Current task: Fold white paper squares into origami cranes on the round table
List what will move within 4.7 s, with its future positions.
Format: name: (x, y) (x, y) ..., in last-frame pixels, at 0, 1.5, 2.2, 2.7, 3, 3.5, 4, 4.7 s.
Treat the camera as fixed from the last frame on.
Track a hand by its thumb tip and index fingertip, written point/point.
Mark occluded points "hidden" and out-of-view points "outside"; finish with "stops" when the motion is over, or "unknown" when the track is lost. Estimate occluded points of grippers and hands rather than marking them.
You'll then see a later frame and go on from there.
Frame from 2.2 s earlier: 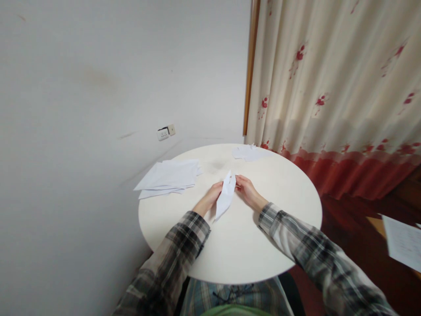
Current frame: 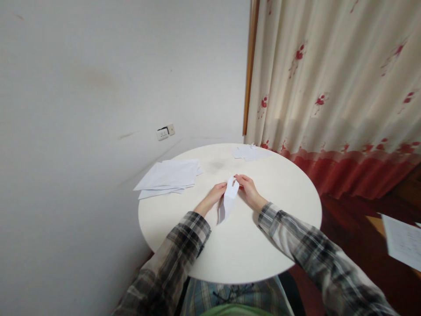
white origami paper square: (230, 196) (226, 192) (227, 186) (227, 186) (228, 184) (227, 182) (227, 183) (228, 186)
left hand: (233, 187)/(236, 188) (226, 180)/(223, 185) (227, 181)/(226, 181) (226, 181)/(224, 177) (229, 182)/(229, 176) (224, 179)/(223, 180) (228, 182)/(227, 181) (230, 184)/(228, 182)
right hand: (235, 177)/(236, 180) (225, 186)/(229, 191) (229, 182)/(233, 186) (230, 182)/(233, 186) (231, 180)/(234, 184) (231, 179)/(234, 184) (231, 180)/(233, 184) (230, 183)/(231, 180)

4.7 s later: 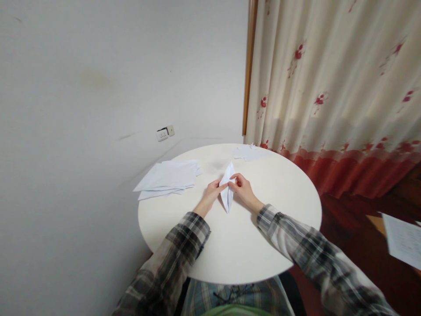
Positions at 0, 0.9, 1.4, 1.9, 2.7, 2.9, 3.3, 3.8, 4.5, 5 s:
white origami paper square: (228, 187) (225, 186) (224, 186) (224, 185) (232, 178) (232, 178) (224, 172) (225, 179) (228, 186) (226, 186)
left hand: (230, 184)/(228, 183) (226, 183)/(224, 184) (225, 181)/(223, 183) (220, 178)/(220, 182) (232, 188)/(233, 178) (228, 188)/(233, 177) (217, 178)/(220, 177) (224, 181)/(223, 175) (227, 181)/(228, 177) (225, 181)/(227, 177)
right hand: (230, 184)/(231, 180) (233, 186)/(232, 180) (230, 185)/(233, 181) (231, 186)/(230, 181) (235, 182)/(235, 177) (233, 182)/(233, 177) (236, 177)/(237, 172) (231, 180)/(233, 181) stops

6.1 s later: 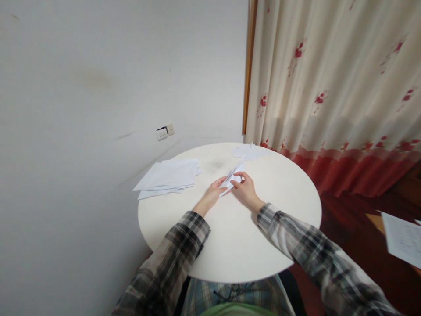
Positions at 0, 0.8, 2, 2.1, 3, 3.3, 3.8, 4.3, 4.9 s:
left hand: (230, 189)/(230, 178) (223, 179)/(223, 181) (224, 179)/(224, 181) (224, 179)/(225, 181) (221, 179)/(220, 179) (224, 182)/(226, 175) (219, 179)/(222, 172) (221, 179)/(219, 173) (222, 183)/(230, 177)
right hand: (232, 181)/(235, 176) (230, 179)/(231, 182) (233, 180)/(235, 178) (233, 180)/(236, 176) (232, 183)/(231, 179) (231, 183)/(230, 177) (233, 182)/(229, 178) (233, 182)/(226, 180) (230, 178)/(229, 182)

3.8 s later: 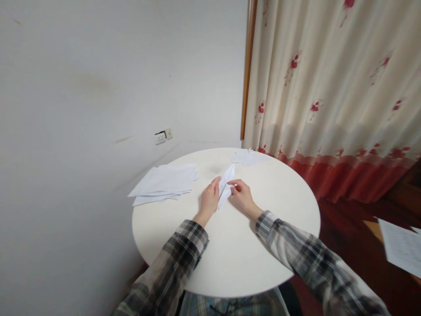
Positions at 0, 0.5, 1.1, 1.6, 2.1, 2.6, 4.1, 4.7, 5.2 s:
white origami paper square: (226, 186) (225, 187) (230, 182) (228, 180) (229, 179) (230, 180) (227, 183) (226, 188) (230, 196)
left hand: (218, 185)/(220, 178) (220, 185)/(218, 179) (221, 189)/(229, 183) (212, 186)/(216, 184) (213, 185)/(217, 184) (217, 187)/(221, 181) (221, 189)/(220, 183) (220, 190)/(222, 178) (227, 194)/(233, 184)
right hand: (232, 188)/(228, 185) (232, 189)/(225, 186) (229, 184)/(228, 188) (237, 182)/(236, 186) (239, 180)/(239, 182) (238, 180)/(239, 183) (232, 185)/(238, 175) (228, 191)/(229, 184) (234, 184)/(233, 183)

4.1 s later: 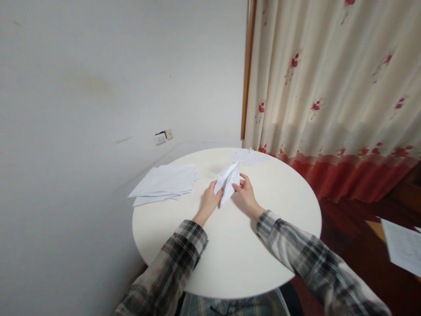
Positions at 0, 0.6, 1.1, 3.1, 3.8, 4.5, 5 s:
white origami paper square: (228, 183) (226, 188) (231, 196) (221, 180) (227, 187) (228, 186) (228, 196)
left hand: (222, 189)/(221, 183) (220, 190)/(222, 178) (228, 194)/(234, 184) (206, 182)/(205, 185) (213, 185)/(210, 182) (223, 195)/(223, 196) (224, 197)/(225, 191)
right hand: (233, 185)/(238, 175) (228, 191)/(229, 184) (235, 183)/(234, 183) (243, 184)/(243, 187) (230, 193)/(229, 186) (226, 200)/(226, 192) (227, 197)/(223, 191)

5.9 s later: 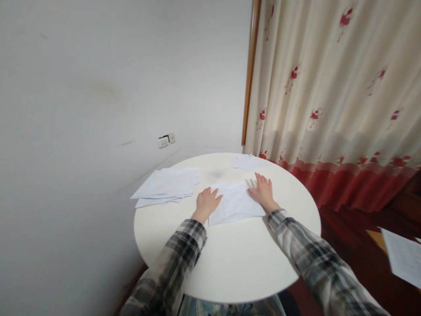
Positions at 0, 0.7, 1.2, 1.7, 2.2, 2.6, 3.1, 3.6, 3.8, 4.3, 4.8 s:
white origami paper square: (235, 201) (240, 200) (239, 200) (230, 211) (230, 210) (231, 211) (232, 211) (232, 211) (233, 212) (232, 202) (230, 197)
left hand: (222, 196)/(217, 190) (227, 200)/(226, 192) (225, 199)/(223, 192) (231, 199)/(232, 196) (225, 200)/(222, 192) (220, 199)/(216, 190) (221, 199)/(213, 191) (221, 200)/(214, 192) (220, 201)/(215, 192) (216, 192)/(213, 192) (215, 189)/(212, 190)
right hand: (249, 188)/(256, 174) (231, 199)/(231, 191) (260, 185)/(268, 179) (239, 189)/(239, 179) (235, 197)/(237, 188) (244, 192)/(249, 185) (253, 188)/(258, 187) (255, 188)/(258, 188) (254, 188)/(255, 188) (252, 185)/(252, 186) (248, 192)/(248, 188)

